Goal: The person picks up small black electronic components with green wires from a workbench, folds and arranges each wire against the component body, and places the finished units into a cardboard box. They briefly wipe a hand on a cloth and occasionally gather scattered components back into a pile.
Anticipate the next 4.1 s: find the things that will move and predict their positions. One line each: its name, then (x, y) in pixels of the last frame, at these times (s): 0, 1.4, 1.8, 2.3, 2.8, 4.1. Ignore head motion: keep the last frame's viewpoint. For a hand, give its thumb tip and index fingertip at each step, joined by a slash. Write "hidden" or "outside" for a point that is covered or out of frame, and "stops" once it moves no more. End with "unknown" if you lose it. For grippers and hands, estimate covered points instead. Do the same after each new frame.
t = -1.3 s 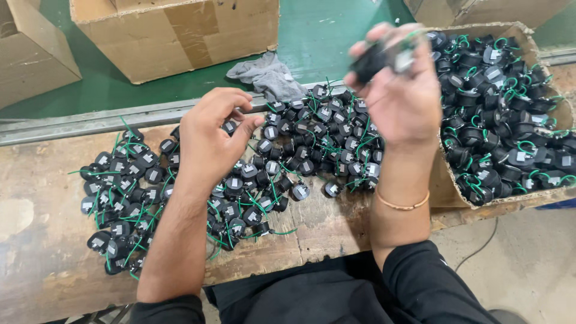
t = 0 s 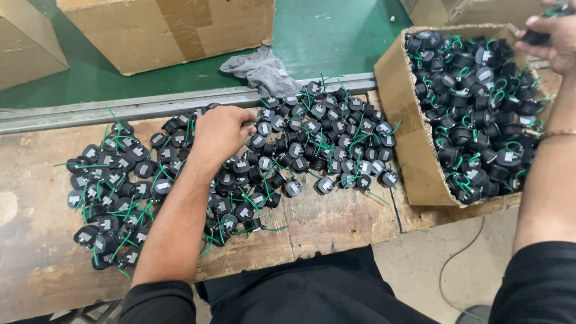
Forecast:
black component with green wire: hidden hidden hidden hidden (255, 144) (313, 179)
left hand: (255, 131)/(254, 121) (257, 117)/(260, 111) (263, 122)/(266, 115) (254, 120)/(266, 111) (236, 110)/(242, 96) (316, 169)/(317, 152)
right hand: (521, 18)/outside (484, 4)/outside (429, 18)/(447, 19) (413, 19)/(410, 13) (254, 169)/(247, 146) (314, 189)/(313, 160)

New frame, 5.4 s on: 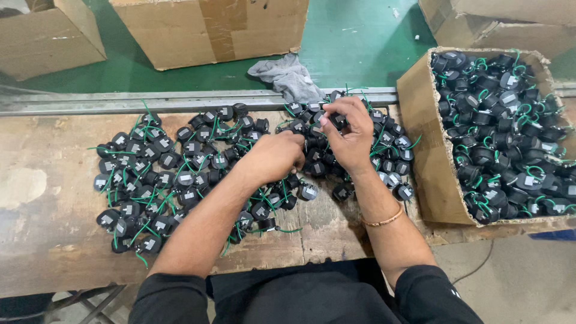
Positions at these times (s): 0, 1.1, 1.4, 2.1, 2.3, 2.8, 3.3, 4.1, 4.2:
black component with green wire: (337, 121) (318, 145) (326, 144) (556, 71) hidden hidden hidden hidden hidden
black component with green wire: hidden (303, 137) (315, 136) (572, 50) (550, 69) hidden hidden hidden hidden
black component with green wire: hidden hidden hidden hidden hidden hidden (535, 53) (343, 194) (342, 193)
left hand: (291, 170)/(296, 170) (309, 137)/(300, 126) (306, 137)/(306, 126) (303, 129)/(300, 116) (302, 129)/(301, 116) (303, 131)/(303, 119) (306, 135)/(306, 124) (342, 186)/(344, 177) (342, 189)/(342, 182)
right hand: (322, 119)/(325, 108) (299, 148)/(299, 124) (303, 150)/(307, 124) (540, 59)/(557, 36) (534, 78)/(533, 61) (513, 50)/(534, 42) (562, 11)/(554, 21) (335, 209)/(353, 144) (337, 205)/(364, 142)

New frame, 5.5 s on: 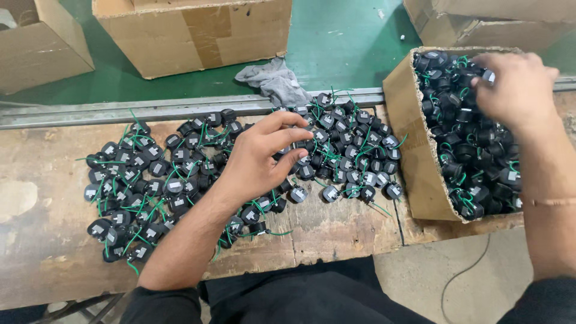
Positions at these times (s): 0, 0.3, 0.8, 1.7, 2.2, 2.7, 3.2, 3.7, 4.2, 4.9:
black component with green wire: hidden hidden hidden (309, 223) (327, 188) (331, 176) hidden hidden hidden hidden
black component with green wire: hidden hidden hidden hidden hidden hidden (305, 211) (303, 222) (495, 148) hidden
left hand: (304, 155)/(308, 135) (291, 189)/(310, 162) (295, 183)/(300, 179) (304, 229)/(299, 222) (271, 185)/(259, 182) (277, 178)/(274, 174) (295, 199)/(300, 193) (302, 212)/(290, 206) (274, 209)/(267, 202) (271, 207)/(267, 201)
right hand: (476, 83)/(482, 63) (388, 207)/(377, 183) (327, 209)/(323, 197) (303, 234)/(300, 213) (312, 196)/(318, 166) (314, 180)/(315, 153) (291, 222)/(287, 204) (292, 230)/(292, 212) (487, 155)/(490, 132) (457, 193)/(462, 193)

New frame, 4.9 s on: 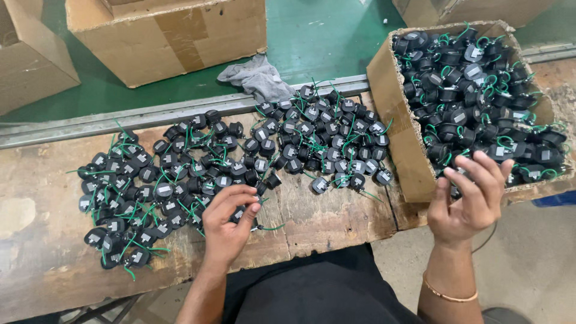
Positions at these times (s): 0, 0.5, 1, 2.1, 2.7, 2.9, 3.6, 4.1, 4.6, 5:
black component with green wire: hidden hidden hidden (490, 14) (360, 207) (363, 201) (357, 207) hidden hidden hidden
left hand: (258, 203)/(254, 197) (339, 225)/(341, 207) (403, 188)/(391, 129) (340, 201)/(340, 184) (351, 195)/(359, 184) (346, 189)/(360, 174) (359, 200)/(350, 190) (365, 199)/(363, 173) (423, 181)/(395, 114) (424, 189)/(392, 109)
right hand: (442, 174)/(446, 173) (381, 203)/(376, 202) (396, 234)/(409, 237) (512, 2)/(506, 4) (359, 223)/(359, 176) (365, 216)/(367, 166) (364, 217)/(352, 176) (439, 127)/(450, 90) (473, 218)/(504, 220) (466, 204)/(449, 185)

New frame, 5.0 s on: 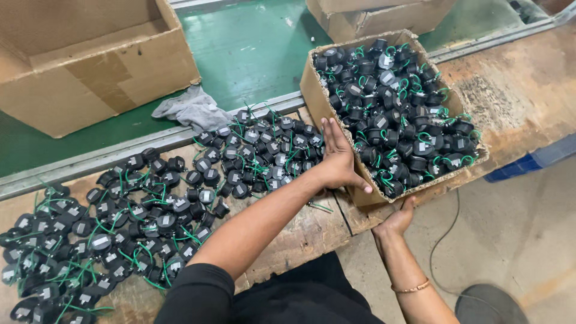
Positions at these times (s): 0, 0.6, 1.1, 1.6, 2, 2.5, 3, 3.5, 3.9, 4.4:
cardboard box full of black components: (392, 115) (419, 100) (482, 71) (501, 67) (500, 68) (513, 63) (517, 71) (517, 71) (501, 76) (486, 60)
left hand: (372, 190)/(328, 120) (398, 170)/(383, 88) (467, 139)/(455, 63) (473, 122)/(451, 64) (463, 138)/(448, 91) (461, 124)/(457, 78) (485, 206)/(504, 186) (329, 264)/(336, 254) (240, 286)/(252, 276) (244, 283)/(245, 271)
right hand: (414, 196)/(398, 181) (411, 197)/(392, 183) (409, 200)/(403, 194) (409, 201)/(405, 196) (408, 200)/(408, 194) (408, 202)/(406, 197) (408, 196)/(413, 191) (435, 138)/(460, 116) (455, 121)/(469, 101) (451, 110)/(456, 90)

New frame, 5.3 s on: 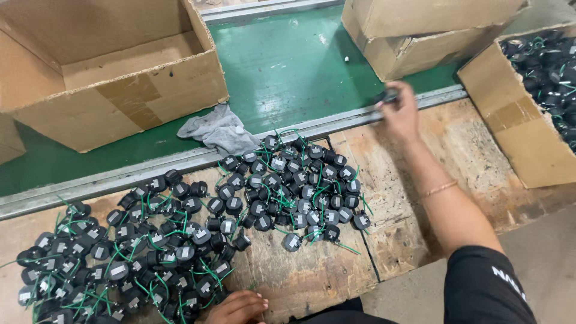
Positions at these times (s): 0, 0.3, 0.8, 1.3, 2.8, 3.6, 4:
empty cardboard box with white label: (436, 16) (436, 16) (431, 22) (427, 26) (495, 165) (490, 179) (490, 179)
left hand: (264, 321)/(263, 304) (263, 319)/(264, 304) (262, 317)/(263, 305) (262, 315)/(262, 304) (264, 314)/(264, 303) (270, 304)/(273, 292) (302, 244)/(293, 221)
right hand: (379, 102)/(387, 82) (280, 200)/(254, 177) unknown

